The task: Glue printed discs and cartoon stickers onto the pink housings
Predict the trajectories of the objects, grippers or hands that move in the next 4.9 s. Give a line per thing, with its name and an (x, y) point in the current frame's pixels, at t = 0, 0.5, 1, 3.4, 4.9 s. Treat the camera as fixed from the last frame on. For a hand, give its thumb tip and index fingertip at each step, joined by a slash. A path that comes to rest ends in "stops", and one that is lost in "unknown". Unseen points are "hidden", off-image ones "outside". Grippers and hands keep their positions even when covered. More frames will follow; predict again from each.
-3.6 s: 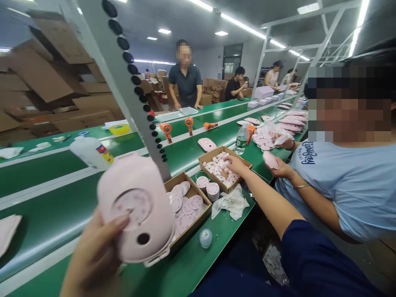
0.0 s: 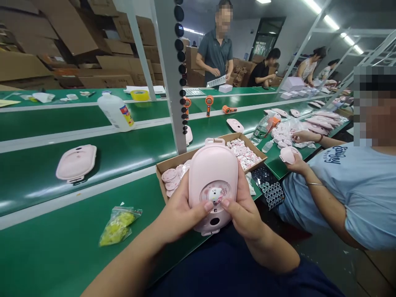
pink oval housing: (213, 186) (214, 183) (50, 144) (153, 149) (153, 149)
pink oval housing: (77, 163) (77, 163) hidden hidden (150, 219)
small glue squeeze bottle: (211, 213) (211, 213) (211, 213) (213, 212) (219, 201)
white cartoon sticker: (215, 195) (212, 197) (50, 142) hidden hidden
left hand: (213, 199)/(205, 160) (218, 198)/(205, 167) (62, 141)/(12, 141) unknown
right hand: (221, 198)/(234, 160) (218, 201)/(236, 164) (250, 199)/(249, 180) (211, 220)/(214, 206) (192, 179)/(187, 180)

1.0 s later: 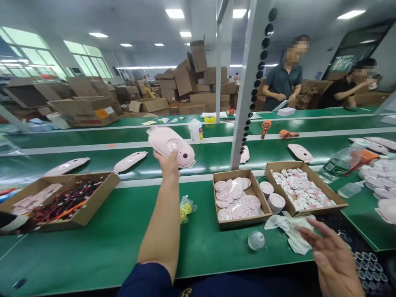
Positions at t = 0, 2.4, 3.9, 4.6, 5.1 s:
pink oval housing: (171, 146) (220, 159) stops
small glue squeeze bottle: (256, 241) (258, 237) (267, 230) stops
right hand: (313, 246)/(312, 221) (256, 246)/(260, 232) (240, 195)/(235, 194) (244, 189)/(238, 191) (247, 190)/(240, 189)

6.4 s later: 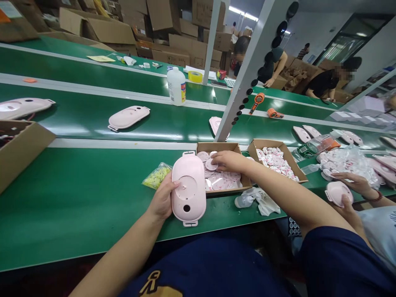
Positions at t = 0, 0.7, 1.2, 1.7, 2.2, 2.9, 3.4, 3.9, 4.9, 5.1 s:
pink oval housing: (189, 189) (187, 189) (189, 188) (197, 199) (204, 204) (207, 204) (199, 204) (204, 205) (212, 206) (214, 207)
small glue squeeze bottle: (244, 200) (244, 200) (244, 200) (244, 200) (244, 200) (244, 200) (244, 200) (244, 200) (250, 228) (249, 228)
pink printed disc: (212, 163) (211, 163) (211, 163) (198, 201) (203, 213) (208, 212) (202, 220) (205, 220) (213, 220) (214, 224)
left hand: (183, 179)/(183, 164) (183, 178)/(184, 163) (181, 179)/(183, 163) (189, 202)/(194, 171) (203, 212)/(199, 177) (204, 211)/(195, 181) (202, 219)/(187, 188) unknown
right hand: (218, 170)/(212, 166) (210, 176)/(205, 179) (213, 164)/(211, 167) (208, 225)/(195, 213) (215, 223)/(203, 216) (215, 217)/(224, 181) (211, 226)/(216, 184) (289, 194)/(283, 188) (250, 232)/(246, 215) (253, 230)/(244, 217)

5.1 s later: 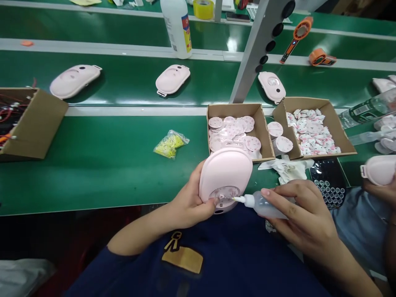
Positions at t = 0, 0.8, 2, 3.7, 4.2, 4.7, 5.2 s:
pink oval housing: (225, 179) (227, 182) (222, 177) hidden (189, 141) (186, 142) (190, 145)
small glue squeeze bottle: (266, 204) (267, 204) (272, 203) (280, 160) stops
pink printed disc: (225, 196) (226, 200) (221, 193) hidden (188, 140) (184, 141) (188, 143)
right hand: (271, 206)/(262, 193) (271, 206)/(260, 192) (275, 203)/(270, 189) (334, 140)/(331, 138) (344, 161)/(343, 158) (291, 124)/(291, 121) (317, 126)/(321, 113)

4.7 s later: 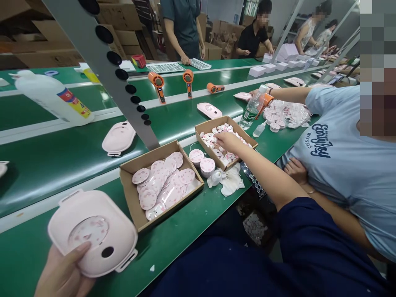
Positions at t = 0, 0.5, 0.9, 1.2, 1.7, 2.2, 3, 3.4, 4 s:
pink oval housing: (93, 233) (95, 236) (138, 243) (144, 255) (137, 261) (141, 251) (139, 244) stops
pink printed disc: (88, 233) (91, 236) (140, 247) (146, 254) (140, 263) (145, 265) (147, 269) (152, 264) (154, 263)
white cartoon sticker: hidden hidden (131, 264) (134, 264) (139, 264) (145, 265) (145, 266) (150, 265) (152, 264)
left hand: (109, 233)/(67, 206) (105, 237)/(93, 216) (126, 260)/(122, 219) (130, 278)/(131, 221) (130, 282)/(127, 222) (138, 281)/(126, 227) (151, 268)/(125, 242) (154, 268)/(127, 247) (155, 269)/(126, 249)
right hand: (214, 143)/(214, 140) (221, 143)/(219, 133) (151, 271)/(119, 286) (149, 268)/(128, 276) (153, 268)/(149, 219) (152, 267)/(161, 204) (145, 268)/(152, 211) (145, 266)/(149, 220) (149, 265)/(148, 218)

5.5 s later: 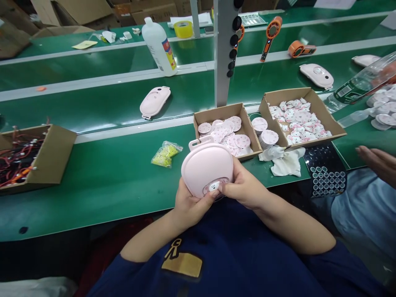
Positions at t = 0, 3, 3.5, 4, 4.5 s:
pink oval housing: (207, 170) hidden (165, 209) (165, 180) (165, 159)
pink printed disc: (216, 186) hidden (201, 197) (188, 178) (177, 164)
white cartoon sticker: (214, 186) (207, 184) (201, 201) (221, 194) (237, 175)
right hand: (218, 189)/(211, 154) (216, 194)/(201, 185) (209, 207)/(203, 197) (223, 199)/(225, 210) (241, 179)/(241, 178)

